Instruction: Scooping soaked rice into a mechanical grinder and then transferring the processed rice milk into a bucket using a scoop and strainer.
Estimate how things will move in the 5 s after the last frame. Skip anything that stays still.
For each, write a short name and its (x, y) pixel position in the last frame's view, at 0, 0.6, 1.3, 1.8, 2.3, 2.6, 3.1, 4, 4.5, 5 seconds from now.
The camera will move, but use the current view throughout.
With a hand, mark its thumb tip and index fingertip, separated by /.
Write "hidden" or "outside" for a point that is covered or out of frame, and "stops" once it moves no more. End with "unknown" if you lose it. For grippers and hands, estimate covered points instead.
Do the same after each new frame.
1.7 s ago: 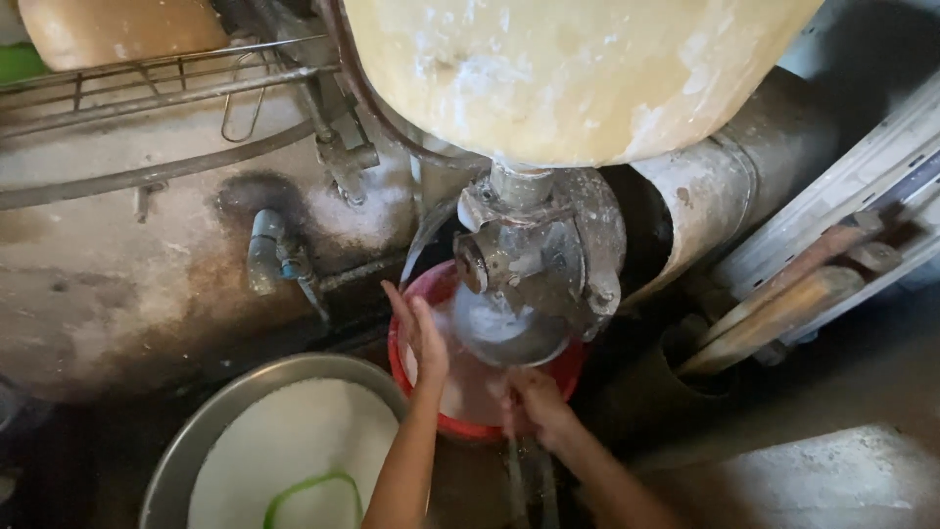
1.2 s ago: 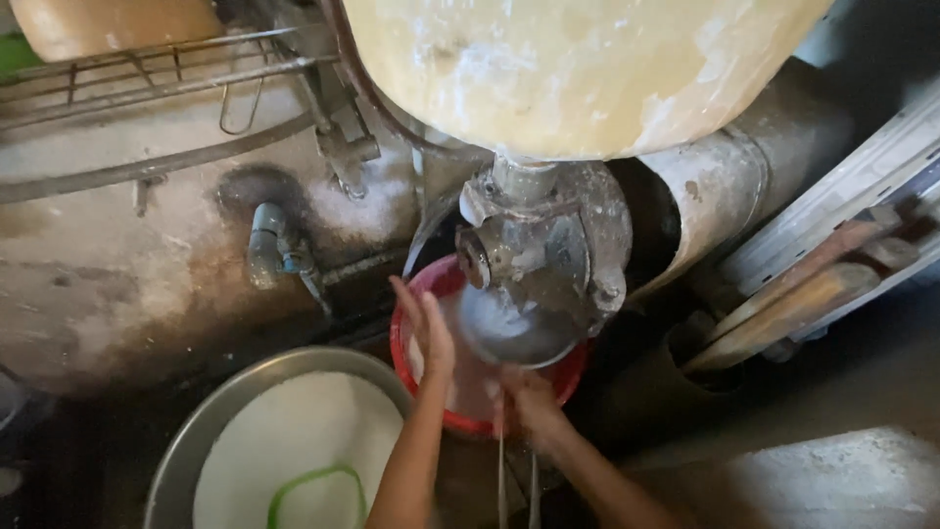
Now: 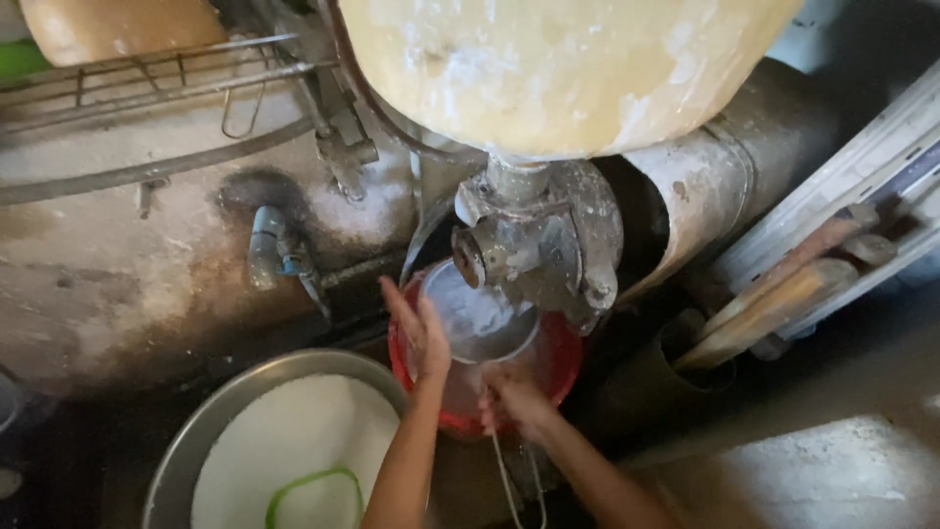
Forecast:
metal mesh strainer with wire handle: (482, 312) (528, 310) (508, 328) (494, 327) (497, 320) (511, 317) (508, 313) (503, 306) (508, 321) (503, 320)
left hand: (416, 298)/(377, 282) (428, 294)/(394, 278) (426, 296)/(399, 278) (419, 295)/(392, 276) (421, 292)/(393, 273) (416, 292)/(389, 275) (412, 291)/(384, 274) (372, 290)/(346, 276) (371, 342)/(362, 338) (395, 337)/(392, 338)
right hand: (489, 366)/(483, 383) (499, 376)/(502, 395) (510, 384)/(516, 407) (502, 386)/(504, 401) (507, 377)/(501, 390) (503, 368)/(492, 380) (490, 375)/(493, 393) (501, 372)/(495, 383) (489, 381)/(497, 403) (499, 380)/(499, 395)

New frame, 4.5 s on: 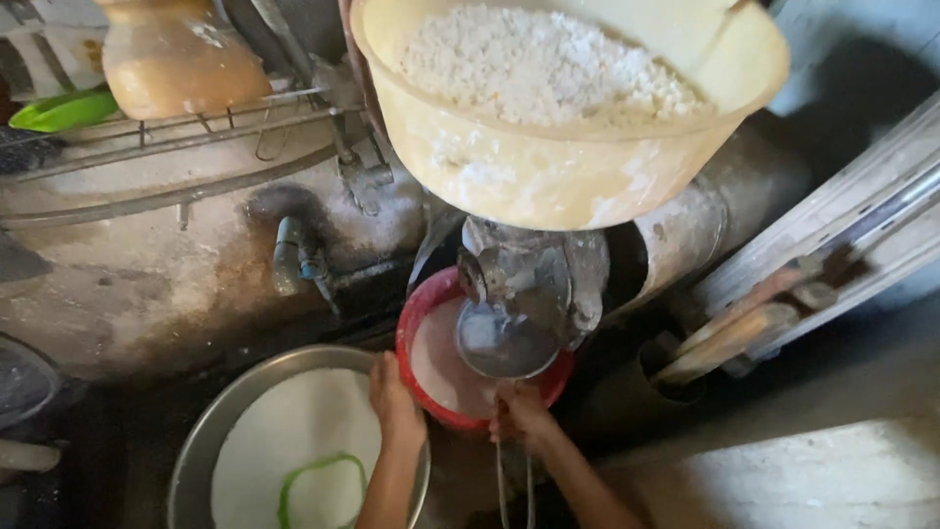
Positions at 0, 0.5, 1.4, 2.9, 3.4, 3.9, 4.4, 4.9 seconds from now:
left hand: (387, 353)/(378, 347) (408, 348)/(404, 347) (395, 351)/(403, 347) (431, 347)/(430, 339) (431, 349)/(430, 334) (429, 322)/(423, 320) stops
right hand: (489, 388)/(496, 408) (499, 387)/(498, 400) (498, 377)/(496, 393) (504, 372)/(498, 397) (501, 374)/(496, 390) (496, 374)/(496, 387) (501, 378)/(497, 398) (501, 378)/(497, 396)

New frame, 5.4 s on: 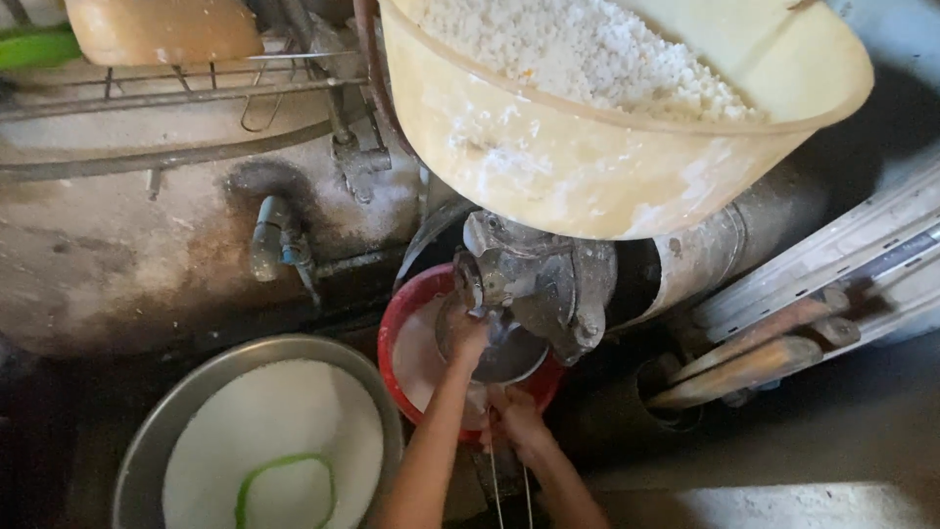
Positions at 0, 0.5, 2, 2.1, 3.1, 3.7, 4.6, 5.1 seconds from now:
metal mesh strainer with wire handle: (495, 339) (495, 340) (499, 340) (499, 340) (497, 314) (496, 333) (231, 483) outside
left hand: (494, 307)/(489, 312) (488, 320)/(489, 311) (488, 328)/(481, 315) (482, 311)/(477, 304) (432, 342)/(415, 345) (393, 341)/(386, 330) unknown
right hand: (487, 384)/(487, 408) (491, 388)/(489, 408) (492, 397)/(490, 405) (493, 392)/(489, 404) (496, 361)/(490, 374) (486, 386)/(481, 404) outside outside

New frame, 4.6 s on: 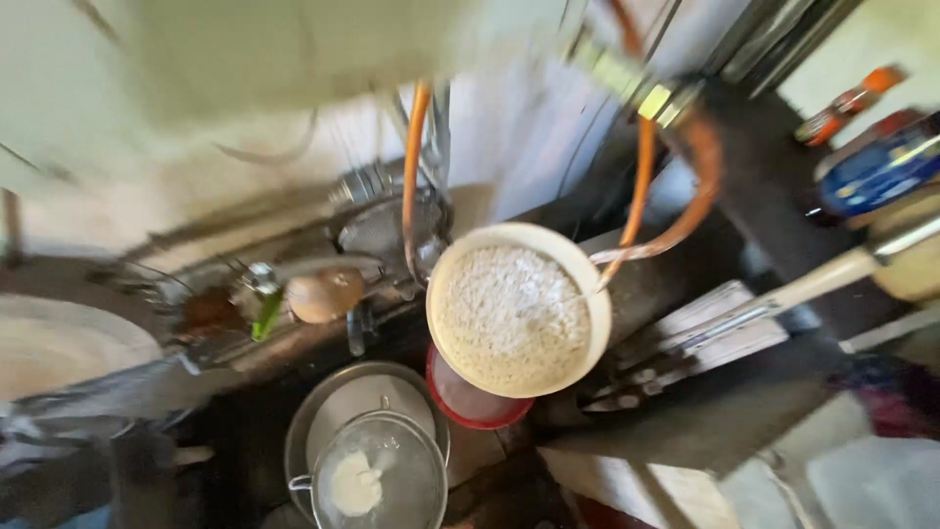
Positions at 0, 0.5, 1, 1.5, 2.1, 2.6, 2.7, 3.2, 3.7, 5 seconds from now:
metal mesh strainer with wire handle: (379, 476) (555, 310) (548, 295) (578, 307) (542, 308) (558, 352) (504, 400) (407, 457) (452, 377) (493, 365)
right hand: (776, 435)/(751, 415) (584, 408)/(578, 392) (605, 373)/(598, 354) (628, 399)/(616, 372) (599, 383)/(587, 360) (561, 463)/(570, 493) (530, 516)/(528, 527) (434, 516)/(440, 526) (439, 403)/(434, 414) (473, 396)/(482, 402)

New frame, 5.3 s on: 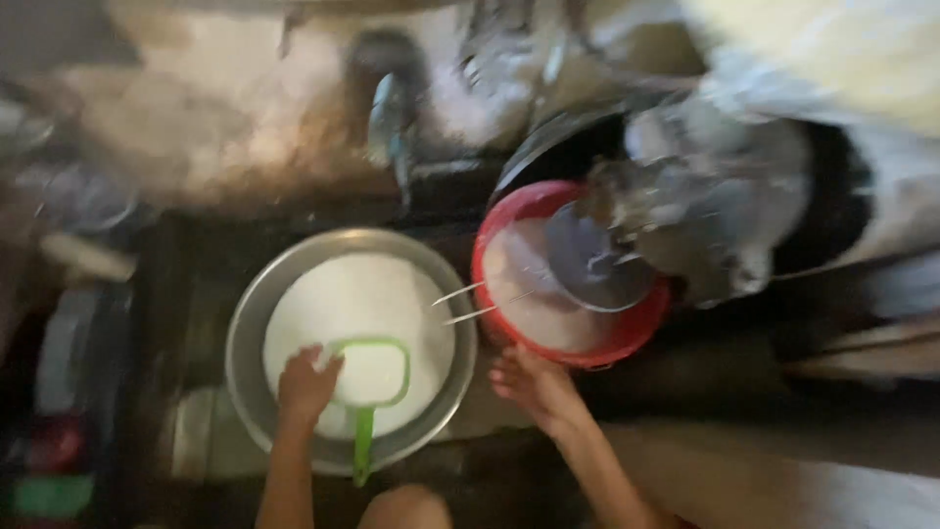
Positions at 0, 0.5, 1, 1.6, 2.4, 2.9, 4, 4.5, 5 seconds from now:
metal mesh strainer with wire handle: (599, 259) (595, 252) (607, 263) (619, 253) (600, 242) (612, 247) (624, 243) (620, 241) (635, 237)
green plastic scoop: (367, 372) (364, 369) (367, 360) (359, 388) (314, 361) (459, 280) (550, 259) (571, 270) (578, 277)
left hand: (347, 355)/(325, 348) (392, 416)/(363, 420) (378, 399)/(375, 405) (364, 433)/(354, 440) (314, 443)/(305, 416) (424, 343)/(427, 357) (542, 318)/(543, 313) (558, 289)/(545, 299) (528, 317)/(516, 337)
right hand: (518, 342)/(505, 350) (474, 289)/(460, 290) (543, 305)/(534, 304) (563, 313)/(555, 316) (554, 317)/(545, 321) (574, 328)/(572, 345) (596, 323)/(596, 342) (595, 323)/(597, 335) (602, 321)/(603, 335)

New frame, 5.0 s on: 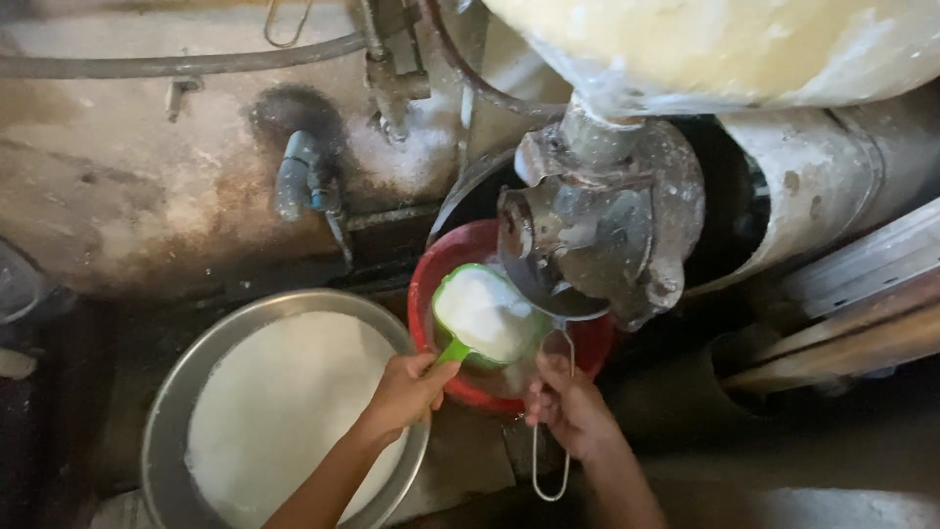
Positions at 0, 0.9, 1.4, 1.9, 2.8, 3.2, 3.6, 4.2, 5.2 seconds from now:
green plastic scoop: (488, 312) (329, 357) (238, 481) (236, 480) (222, 436) (443, 323) (483, 319) (492, 302) (502, 318)
left hand: (457, 363)/(445, 387) (277, 468)/(290, 477) outside outside outside/(218, 521) (385, 412)/(384, 388) (438, 358)/(417, 367) (489, 360)/(491, 353) (469, 365)/(455, 383)

